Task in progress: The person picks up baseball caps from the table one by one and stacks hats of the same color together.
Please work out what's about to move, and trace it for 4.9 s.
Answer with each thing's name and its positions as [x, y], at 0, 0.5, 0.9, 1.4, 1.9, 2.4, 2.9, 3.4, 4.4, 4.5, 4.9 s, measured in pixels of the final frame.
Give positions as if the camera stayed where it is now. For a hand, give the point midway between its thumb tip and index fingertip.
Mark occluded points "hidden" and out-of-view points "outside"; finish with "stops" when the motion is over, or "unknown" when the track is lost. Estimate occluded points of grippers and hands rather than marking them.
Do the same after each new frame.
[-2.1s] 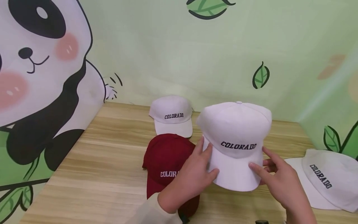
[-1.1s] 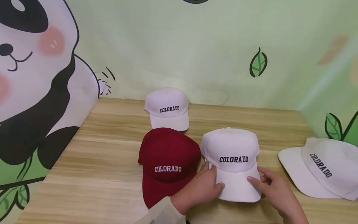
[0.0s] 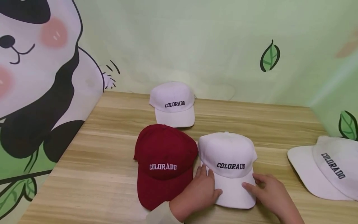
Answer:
white COLORADO baseball cap: [229, 167] [229, 168] [229, 168] [210, 166] stops
left hand: [209, 174] [211, 175] [211, 175] [210, 167] [184, 127] [159, 106] [156, 111] [153, 115] [154, 116] [154, 115] [153, 113]
right hand: [240, 174] [241, 175] [241, 176] [234, 162] [198, 136] [183, 101] [183, 104] [184, 110] [182, 113] stops

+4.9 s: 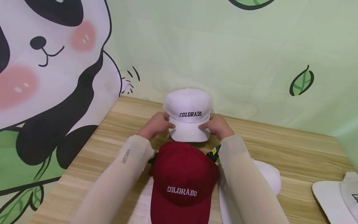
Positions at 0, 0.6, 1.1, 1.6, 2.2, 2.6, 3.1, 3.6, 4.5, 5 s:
white COLORADO baseball cap: [189, 114] [193, 101] [206, 98] [225, 108] [247, 131] [261, 150] [270, 174] [263, 188] [258, 199] [258, 199]
left hand: [170, 124] [174, 112] [184, 110] [199, 120] [216, 140] [227, 154] [236, 176] [234, 190] [229, 203] [229, 203]
right hand: [198, 125] [204, 112] [217, 111] [238, 120] [259, 141] [271, 157] [280, 179] [274, 191] [264, 202] [265, 202]

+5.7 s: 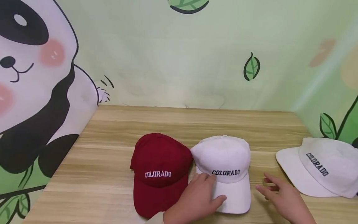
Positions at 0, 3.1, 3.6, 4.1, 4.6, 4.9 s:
white COLORADO baseball cap: [319, 167] hidden hidden [305, 137] [273, 126] [251, 129]

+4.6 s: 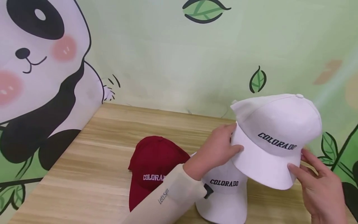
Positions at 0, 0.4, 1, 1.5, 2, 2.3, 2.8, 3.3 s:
white COLORADO baseball cap: [277, 139] [255, 140] [230, 154] [227, 167] [224, 178] [224, 180] [223, 182] [223, 183]
left hand: [235, 135] [215, 136] [200, 154] [199, 166] [197, 177] [196, 178] [196, 181] [196, 182]
right hand: [283, 153] [263, 148] [242, 156] [240, 168] [237, 178] [236, 181] [234, 185] [234, 185]

